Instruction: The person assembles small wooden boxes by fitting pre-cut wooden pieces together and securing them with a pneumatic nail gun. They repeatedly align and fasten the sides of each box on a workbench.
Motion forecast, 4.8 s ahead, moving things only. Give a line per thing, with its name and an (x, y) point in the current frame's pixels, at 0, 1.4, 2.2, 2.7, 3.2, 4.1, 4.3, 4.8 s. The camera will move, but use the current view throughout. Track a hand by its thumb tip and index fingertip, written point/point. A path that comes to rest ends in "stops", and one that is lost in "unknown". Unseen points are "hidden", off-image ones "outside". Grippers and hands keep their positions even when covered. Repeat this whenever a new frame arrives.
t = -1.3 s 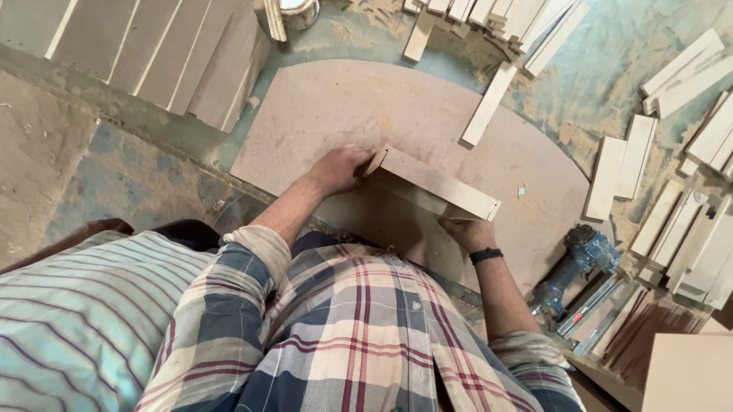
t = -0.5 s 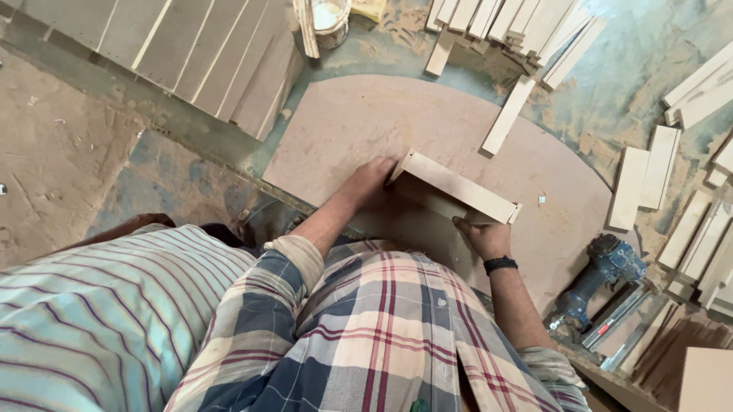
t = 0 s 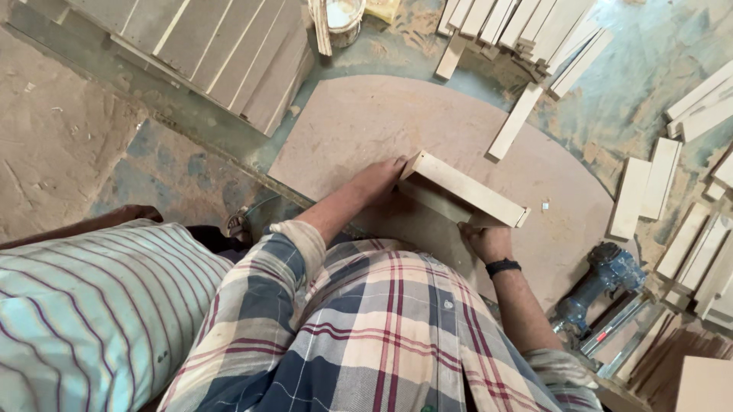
small wooden box: (463, 197) (438, 190) (440, 192) (443, 195) (446, 193) (443, 194) (438, 190) (443, 192)
grooved wooden side strip: (513, 219) (517, 229) (536, 228) (571, 251) (566, 247) (527, 226) (495, 222) (502, 218)
left hand: (404, 186)/(416, 154) (407, 176)/(404, 167) (406, 182)/(406, 167) (405, 172)/(399, 152) (414, 168)/(403, 154) (404, 180)/(403, 163) (399, 210)/(394, 182) (398, 189)/(407, 165)
right hand: (457, 222)/(470, 219) (482, 221)/(485, 221) (498, 218)/(502, 218) (523, 246)/(532, 241) (523, 236)/(524, 233) (490, 225)/(494, 225) (467, 221)/(474, 222) (467, 222)/(475, 220)

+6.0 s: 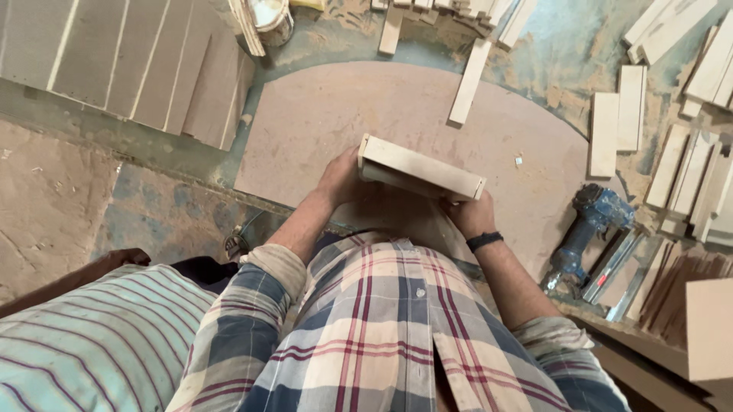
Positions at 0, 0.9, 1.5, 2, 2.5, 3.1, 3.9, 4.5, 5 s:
small wooden box: (418, 174) (428, 186) (443, 181) (449, 177) (439, 133) (442, 128) (433, 127) (440, 138) (436, 143)
grooved wooden side strip: (473, 192) (491, 203) (520, 204) (473, 183) (459, 112) (457, 115) (447, 110) (456, 130) (451, 140)
left hand: (380, 184)/(377, 151) (362, 117)/(395, 116) (350, 128)/(392, 119) (409, 137)/(415, 138) (424, 200)/(419, 188) (419, 195)/(422, 183) (408, 196)/(419, 176) (406, 205)/(405, 190) (445, 214)/(449, 199)
right hand: (440, 198)/(449, 185) (516, 146)/(481, 137) (521, 164)/(485, 156) (473, 168)/(466, 164) (453, 116)/(456, 130) (438, 172)/(440, 166) (424, 179)/(425, 168) (476, 189)/(484, 176) (465, 215)/(469, 191)

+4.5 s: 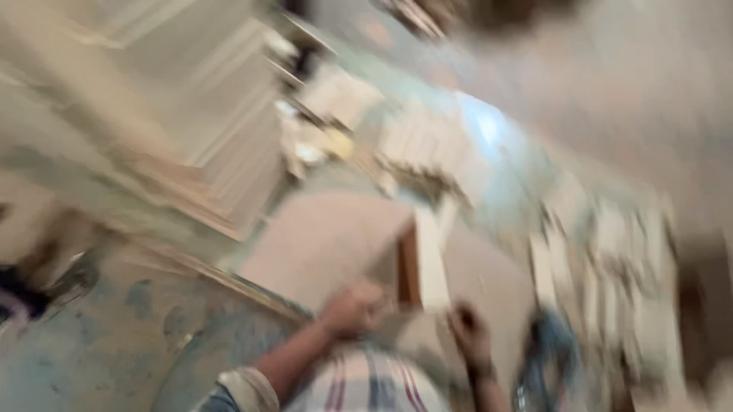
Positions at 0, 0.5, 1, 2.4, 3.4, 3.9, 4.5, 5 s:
blue pneumatic nail gun: (550, 355) (550, 355) (550, 355) (550, 355) (550, 355) (548, 362) (512, 386) (516, 374)
left hand: (390, 313)/(389, 300) (424, 320)/(428, 307) (413, 302)/(419, 296) (419, 311)/(421, 301) (419, 320)/(420, 306) (428, 318)/(420, 314) (408, 323)/(418, 314) (414, 324)/(430, 296)
right hand: (444, 310)/(450, 300) (439, 325)/(443, 304) (438, 289)/(435, 280) (440, 308)/(435, 300) (448, 319)/(439, 306) (511, 369)/(552, 364) (521, 379)/(509, 398) (528, 377)/(513, 408)

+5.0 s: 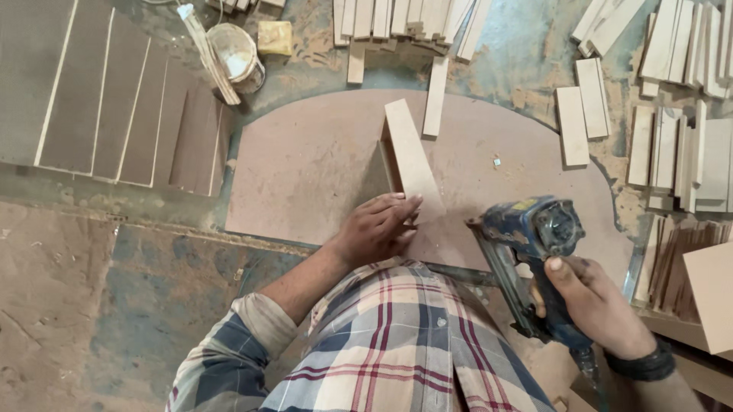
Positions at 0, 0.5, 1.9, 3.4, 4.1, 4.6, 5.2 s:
small wooden box: (404, 162) (401, 158) (400, 163) (402, 172) (400, 203) (396, 218) (395, 210)
grooved wooden side strip: (413, 158) (413, 153) (415, 158) (401, 166) (402, 186) (394, 206) (393, 195)
blue pneumatic nail gun: (533, 261) (484, 242) (501, 243) (526, 215) stops
left hand: (412, 230)/(421, 198) (417, 228)/(423, 191) (413, 225)/(430, 199) (419, 187)/(416, 142) (385, 203)/(408, 172) (382, 222)/(397, 185) (390, 219)/(399, 195)
right hand: (549, 257)/(535, 288) (507, 235)/(509, 278) (531, 236)/(518, 273) (439, 197)/(440, 182) (444, 212)/(450, 189) (435, 236)/(440, 214) (433, 230)/(437, 209)

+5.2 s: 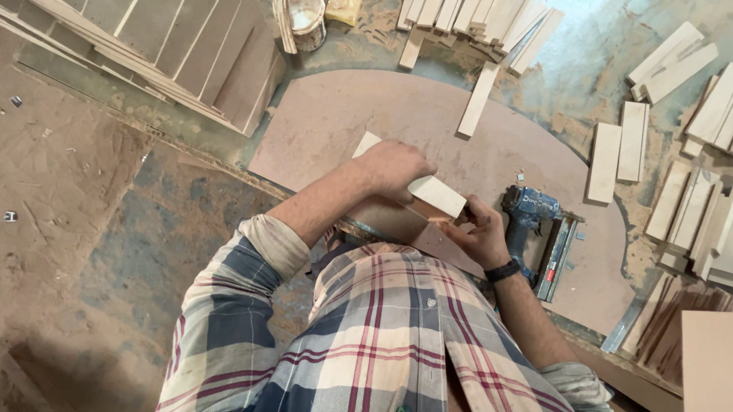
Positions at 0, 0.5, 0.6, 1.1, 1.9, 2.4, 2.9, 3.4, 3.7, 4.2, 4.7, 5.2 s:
small wooden box: (410, 195) (411, 195) (411, 194) (411, 191) (421, 166) (418, 170) (412, 167) (405, 158) (410, 160) (415, 166) stops
grooved wooden side strip: (412, 180) (412, 180) (413, 180) (413, 181) (433, 157) (434, 157) (417, 140) (412, 145) (417, 155) (420, 162) stops
left hand: (404, 200)/(419, 181) (409, 208)/(434, 177) (412, 203)/(436, 174) (415, 215)/(434, 175) (402, 109)/(402, 102) (404, 116)/(403, 110) (411, 157)/(400, 125) (437, 230)/(439, 216) stops
right hand: (441, 224)/(451, 205) (443, 223)/(451, 200) (444, 223)/(452, 199) (449, 212)/(449, 201) (457, 203)/(455, 204) (453, 150)/(456, 177) (419, 157)/(430, 179) (436, 141)/(434, 167) (443, 189)/(443, 187) (496, 250)/(530, 231) (457, 230)/(462, 210) (452, 220)/(454, 210)

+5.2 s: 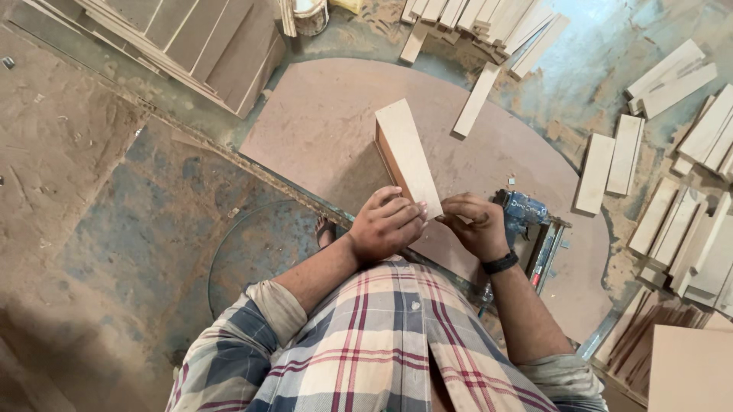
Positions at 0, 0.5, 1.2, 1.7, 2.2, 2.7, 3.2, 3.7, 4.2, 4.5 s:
blue pneumatic nail gun: (528, 235) (528, 235) (521, 237) (510, 262) (506, 247) (507, 244) (508, 243) (511, 245) stops
right hand: (439, 218)/(441, 209) (436, 221)/(439, 206) (493, 251)/(540, 231) (507, 260)/(504, 270) (509, 248)/(512, 287) (507, 242)/(517, 287) (503, 241)/(516, 287) (509, 245)/(517, 289) (517, 245)/(519, 284) (515, 248)/(513, 285)

